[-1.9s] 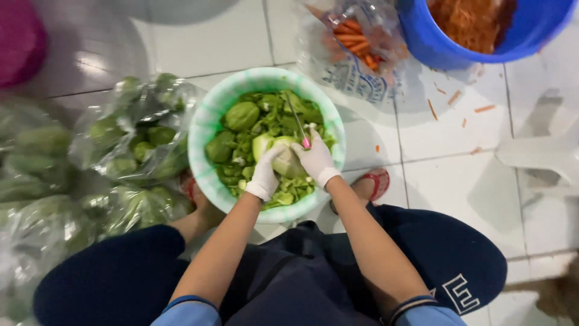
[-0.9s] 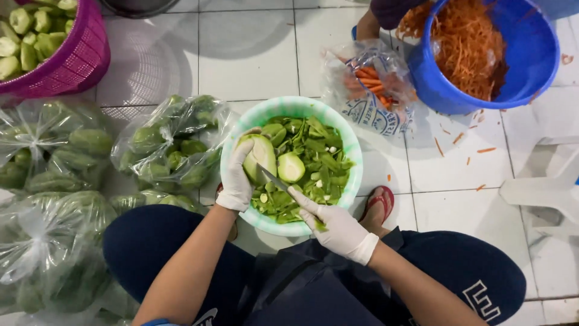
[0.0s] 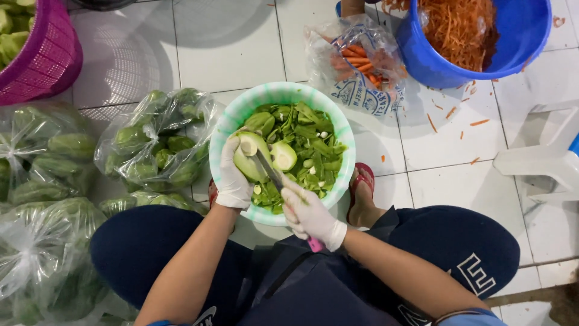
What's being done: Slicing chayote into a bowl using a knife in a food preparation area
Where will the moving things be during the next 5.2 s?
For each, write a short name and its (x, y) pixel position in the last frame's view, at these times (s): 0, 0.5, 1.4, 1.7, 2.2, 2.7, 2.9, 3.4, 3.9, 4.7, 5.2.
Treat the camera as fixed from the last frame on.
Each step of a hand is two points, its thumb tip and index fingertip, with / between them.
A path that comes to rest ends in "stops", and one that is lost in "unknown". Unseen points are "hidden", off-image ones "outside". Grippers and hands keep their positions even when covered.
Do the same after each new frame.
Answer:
pink-handled knife: (279, 184) (292, 151) (317, 123) (274, 172) (269, 183) (268, 171) (278, 150) (270, 174) (271, 161) (306, 170) (317, 163)
peeled chayote half: (252, 156) (275, 174) (279, 177) (278, 175) (277, 178) (274, 179) (278, 181) (274, 180) (273, 183) (5, 58) hidden
left hand: (239, 135)/(243, 130) (272, 151)/(275, 142) (284, 183)/(279, 157) (282, 180)/(278, 163) (286, 198)/(281, 164) (286, 197)/(279, 164) (290, 198)/(277, 160) (284, 187)/(279, 162) (291, 191)/(278, 157) outside (240, 131)/(233, 127)
right hand: (286, 193)/(278, 174) (273, 182)/(285, 166) (305, 152)/(325, 134) (294, 177)/(297, 149) (282, 198)/(293, 156) (282, 189)/(287, 159) (290, 173)/(289, 158) (286, 188)/(290, 153) (286, 179)/(288, 155) (306, 168)/(306, 164) (317, 160)/(317, 155)

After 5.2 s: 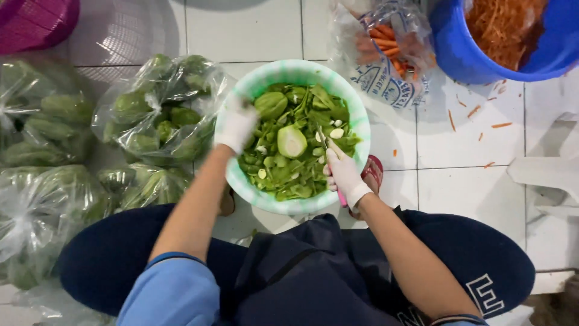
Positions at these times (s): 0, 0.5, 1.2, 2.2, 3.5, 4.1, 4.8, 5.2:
pink-handled knife: (327, 152) (330, 150) (329, 127) (269, 168) (291, 140) (318, 137) (320, 136) (286, 155)
peeled chayote half: (291, 141) (313, 137) (317, 143) (295, 174) (293, 170) (310, 186) (299, 183) (253, 152)
left hand: (248, 107)/(240, 101) (301, 146)/(301, 129) (305, 140)/(275, 132) (294, 164)/(284, 125) (298, 165)/(281, 129) (309, 175)/(296, 132) (294, 166)/(282, 132) (226, 103)/(241, 101)
right hand: (328, 149)/(328, 143) (333, 146)/(332, 150) (311, 143)/(316, 143) (292, 189)/(301, 148) (311, 166)/(311, 133) (326, 146)/(322, 129) (325, 150)/(326, 123) (314, 183)/(298, 151)

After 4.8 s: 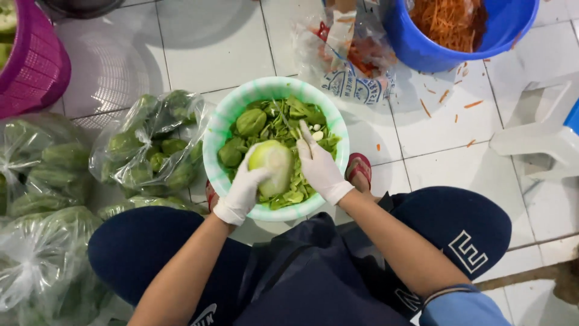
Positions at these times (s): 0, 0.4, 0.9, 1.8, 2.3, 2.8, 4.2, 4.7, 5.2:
pink-handled knife: (294, 134) (265, 153) (264, 159) (257, 160) (251, 158) (272, 162) (308, 158) (307, 153) (311, 148)
peeled chayote half: (271, 168) (230, 138) (230, 140) (236, 142) (240, 142) (244, 149) (221, 162) hidden hidden
left hand: (276, 166)/(262, 139) (204, 116)/(219, 114) (215, 120)/(216, 114) (231, 128)/(221, 122) (232, 130)/(226, 126) (239, 135)/(227, 131) (217, 151)/(207, 153) (113, 99)/(114, 91) (240, 155)/(233, 143)
right hand: (299, 145)/(298, 123) (293, 175)/(275, 149) (287, 181)/(272, 154) (274, 185)/(260, 159) (268, 186)/(258, 159) (278, 173)/(283, 164) (306, 150)/(306, 159) (306, 149)/(309, 137) (310, 146)/(308, 155)

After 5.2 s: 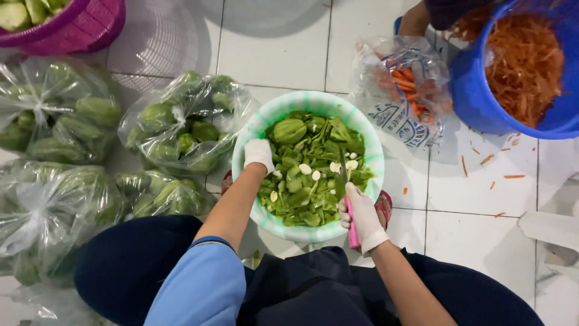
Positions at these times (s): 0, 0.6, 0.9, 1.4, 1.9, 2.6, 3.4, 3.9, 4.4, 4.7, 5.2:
pink-handled knife: (346, 186) (330, 195) (345, 194) (349, 186) (356, 174) (337, 179) (341, 196) (316, 195) (311, 194) (310, 188) (316, 194)
whole green chayote: (277, 162) (299, 167) (338, 202) (319, 227) (326, 209) (293, 193) (296, 179) (299, 178) (298, 181) stops
left hand: (268, 166)/(264, 151) (326, 182)/(302, 161) (348, 224)/(338, 191) (338, 217)/(339, 212) (332, 236)/(330, 192) (295, 192)/(310, 188) (292, 195)/(285, 175) (302, 192)/(291, 174) stops
right hand: (347, 185)/(340, 191) (331, 178)/(323, 196) (356, 175)/(325, 190) (327, 200)/(343, 164) (339, 191)/(364, 176) (336, 208)/(345, 181) (336, 200)/(344, 200) (322, 212)/(328, 211) (323, 217)/(324, 213) (321, 208)/(321, 200) (315, 204)/(325, 201)

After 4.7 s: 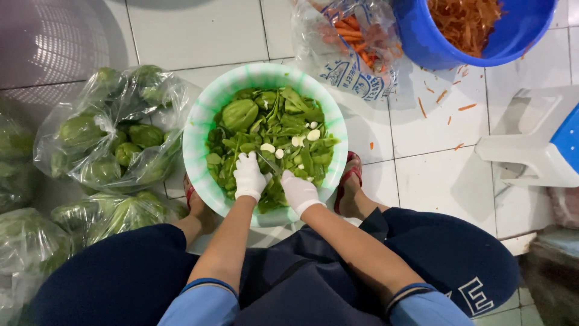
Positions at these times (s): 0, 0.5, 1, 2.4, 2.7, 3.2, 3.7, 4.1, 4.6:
pink-handled knife: (276, 169) (284, 174) (301, 171) (280, 190) (279, 175) (276, 175) (303, 166) (301, 172) (304, 177)
whole green chayote: (263, 162) (263, 165) (256, 159) (279, 188) (278, 188) (277, 194) (284, 201) (292, 203) (277, 187)
left hand: (269, 178)/(254, 159) (270, 178)/(253, 156) (268, 175)/(247, 151) (302, 207)/(284, 175) (308, 215)/(284, 168) (307, 222)/(286, 171) (305, 233)/(289, 175) (305, 238)/(285, 170) (255, 168)/(270, 160)
right hand: (292, 188)/(290, 179) (285, 185)/(295, 178) (305, 177)/(309, 179) (300, 212)/(297, 171) (296, 201)/(296, 171) (300, 201)/(298, 179) (307, 174)/(304, 170) (297, 186)/(295, 168) (302, 192)/(304, 173)

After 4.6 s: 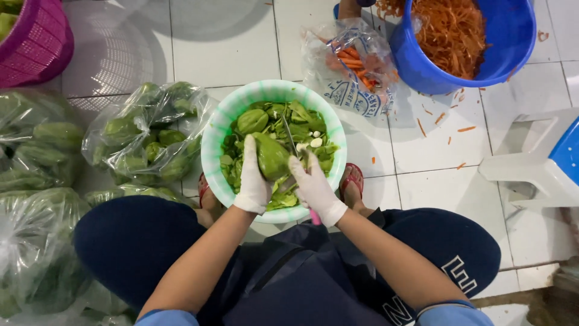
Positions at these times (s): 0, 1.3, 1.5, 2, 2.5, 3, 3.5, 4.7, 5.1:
pink-handled knife: (294, 149) (261, 168) (263, 166) (262, 161) (297, 152) (260, 177) (263, 165) (269, 158) (275, 150)
whole green chayote: (271, 158) (276, 157) (274, 157) (271, 172) (281, 180) (267, 164) (267, 162) (273, 167) (277, 181)
left hand: (253, 132)/(269, 140) (264, 136)/(269, 133) (261, 141)/(270, 137) (256, 154)/(266, 154) (278, 155)/(281, 156) (259, 148)/(271, 153) (259, 151)/(264, 148) (267, 151)/(275, 148) (283, 160)/(288, 153)
right hand: (291, 158)/(295, 149) (283, 184)/(285, 150) (286, 181)/(283, 149) (292, 178)/(287, 146) (302, 157)/(298, 166) (281, 190)/(275, 160) (280, 185)/(282, 163) (286, 179)/(285, 153) (290, 167)/(286, 148)

